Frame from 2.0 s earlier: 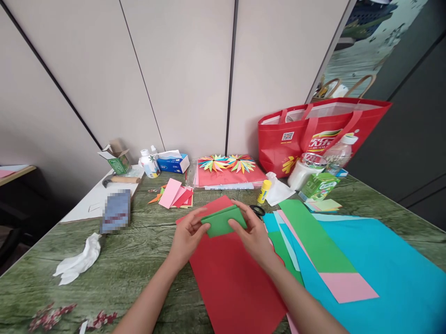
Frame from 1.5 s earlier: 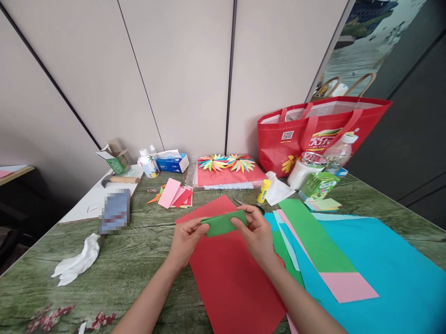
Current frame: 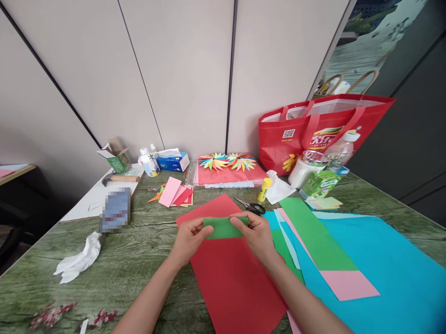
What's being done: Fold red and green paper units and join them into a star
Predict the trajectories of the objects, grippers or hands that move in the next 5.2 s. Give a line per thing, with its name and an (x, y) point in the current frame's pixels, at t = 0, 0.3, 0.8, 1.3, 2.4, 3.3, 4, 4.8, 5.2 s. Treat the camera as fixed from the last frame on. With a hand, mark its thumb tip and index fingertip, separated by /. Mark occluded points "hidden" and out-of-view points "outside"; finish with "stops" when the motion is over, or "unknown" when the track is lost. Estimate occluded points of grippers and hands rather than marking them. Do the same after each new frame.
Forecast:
folded green paper: (225, 227) (225, 228) (222, 232) (227, 226) (235, 208) (230, 195) (235, 201) stops
red paper sheet: (233, 267) (233, 267) (233, 267) (233, 267) (233, 267) hidden (195, 289) (203, 264) (199, 266)
left hand: (215, 227)/(220, 224) (217, 229)/(222, 228) (209, 222)/(206, 241) (214, 225)/(211, 241) (217, 237)/(214, 224) unknown
right hand: (232, 220)/(230, 219) (232, 219)/(230, 219) (230, 222)/(228, 221) (234, 217)/(233, 216) (240, 213)/(240, 211) (231, 218)/(234, 195) (235, 261)/(230, 239) (227, 291)/(222, 261) (229, 294)/(221, 262)

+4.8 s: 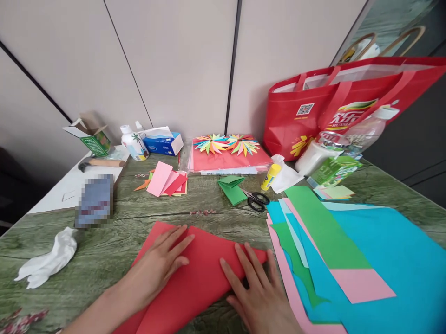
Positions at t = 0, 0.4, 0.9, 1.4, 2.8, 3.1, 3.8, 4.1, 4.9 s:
red paper sheet: (195, 274) (190, 277) (193, 277) (196, 273) (202, 265) (202, 266) (200, 267) stops
left hand: (183, 258)/(194, 236) (171, 255)/(185, 235) (170, 263)/(192, 247) (171, 261)/(191, 245) (174, 259)/(191, 242) (174, 259)/(191, 243) (174, 259)/(191, 243) (174, 259)/(191, 243) (169, 261)/(189, 244)
right hand: (224, 292)/(219, 261) (226, 296)/(217, 263) (234, 295)/(226, 263) (237, 292)/(230, 262) (244, 301)/(244, 259) (245, 299)/(243, 259) (247, 298)/(249, 258) (246, 296)/(248, 257) (235, 306)/(235, 258)

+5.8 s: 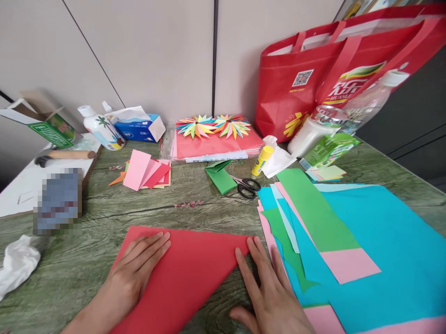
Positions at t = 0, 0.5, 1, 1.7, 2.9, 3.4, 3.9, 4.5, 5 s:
red paper sheet: (179, 273) (179, 273) (180, 273) (178, 274) (178, 274) (152, 296) (154, 309) (160, 296) (161, 292)
left hand: (152, 264)/(170, 244) (152, 264)/(170, 244) (153, 265)/(170, 244) (153, 265)/(171, 244) (149, 265)/(171, 245) (147, 267)/(173, 248) (162, 268)/(165, 265) (193, 323)/(175, 249) outside/(178, 249)
right hand: (233, 296)/(236, 252) (237, 296)/(237, 253) (241, 295)/(238, 256) (244, 301)/(239, 257) (247, 289)/(241, 254) (230, 276)/(238, 258) (204, 288)/(216, 255) (194, 300)/(203, 257) (239, 258)/(239, 230)

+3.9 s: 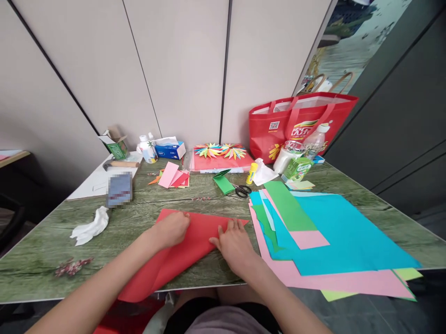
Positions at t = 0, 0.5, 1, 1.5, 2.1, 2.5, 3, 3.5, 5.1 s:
red paper sheet: (181, 249) (183, 247) (183, 245) (188, 228) (190, 227) (187, 228) (189, 227) (191, 183) (197, 170)
left hand: (187, 225)/(188, 227) (203, 266)/(193, 221) (205, 273)/(195, 223) (207, 251)/(199, 209) (193, 253)/(197, 216) (167, 269)/(174, 229) (167, 277)/(173, 225) (166, 240)/(145, 209) (194, 178)/(190, 169)
right hand: (211, 240)/(220, 227) (204, 251)/(211, 228) (235, 230)/(236, 213) (228, 226)/(217, 211) (216, 234)/(208, 224) (224, 238)/(208, 225) (225, 214)/(225, 203) (236, 191)/(233, 191) unknown

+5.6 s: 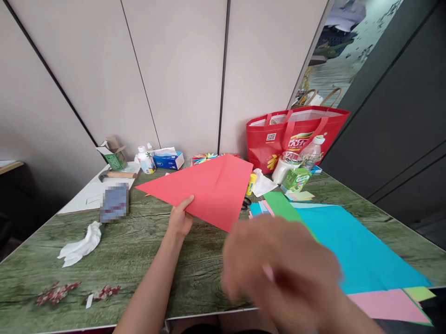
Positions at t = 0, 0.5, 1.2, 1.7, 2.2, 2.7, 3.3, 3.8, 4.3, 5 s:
red paper sheet: (208, 188) (217, 200) (218, 197) (182, 176) (178, 174) (186, 179) (218, 196) (215, 197) (215, 194) (176, 176)
black-handled scissors: (246, 203) hidden hidden (237, 202) (237, 202) (241, 181) (183, 167) (206, 161) (206, 158) (206, 218)
left hand: (194, 195)/(190, 188) (197, 199)/(195, 189) (206, 206)/(203, 198) (182, 189)/(173, 183) (180, 189)/(170, 183) (187, 191)/(179, 185) (209, 203)/(207, 198) (203, 199)/(200, 195) (213, 205)/(209, 199) (185, 190)/(172, 183)

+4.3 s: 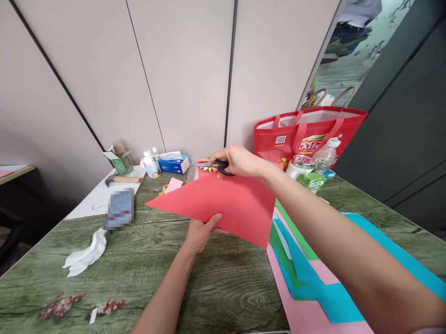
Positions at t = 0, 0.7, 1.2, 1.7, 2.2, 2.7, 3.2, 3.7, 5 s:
red paper sheet: (224, 202) (184, 183) (195, 187) (196, 188) (196, 188) (196, 188) (196, 188) (197, 189) (201, 189)
black-handled scissors: (216, 165) (216, 233) (222, 229) stops
left hand: (222, 214)/(218, 207) (193, 198)/(179, 190) (202, 202)/(192, 196) (203, 202)/(194, 196) (204, 202)/(194, 195) (205, 203)/(195, 198) (204, 203)/(198, 200) (206, 203)/(199, 201) (207, 204)/(201, 201)
right hand: (221, 171)/(211, 167) (202, 244)/(210, 232) (210, 236)/(213, 227) (212, 237)/(215, 228) (210, 239)/(214, 228) (210, 236)/(214, 230) stops

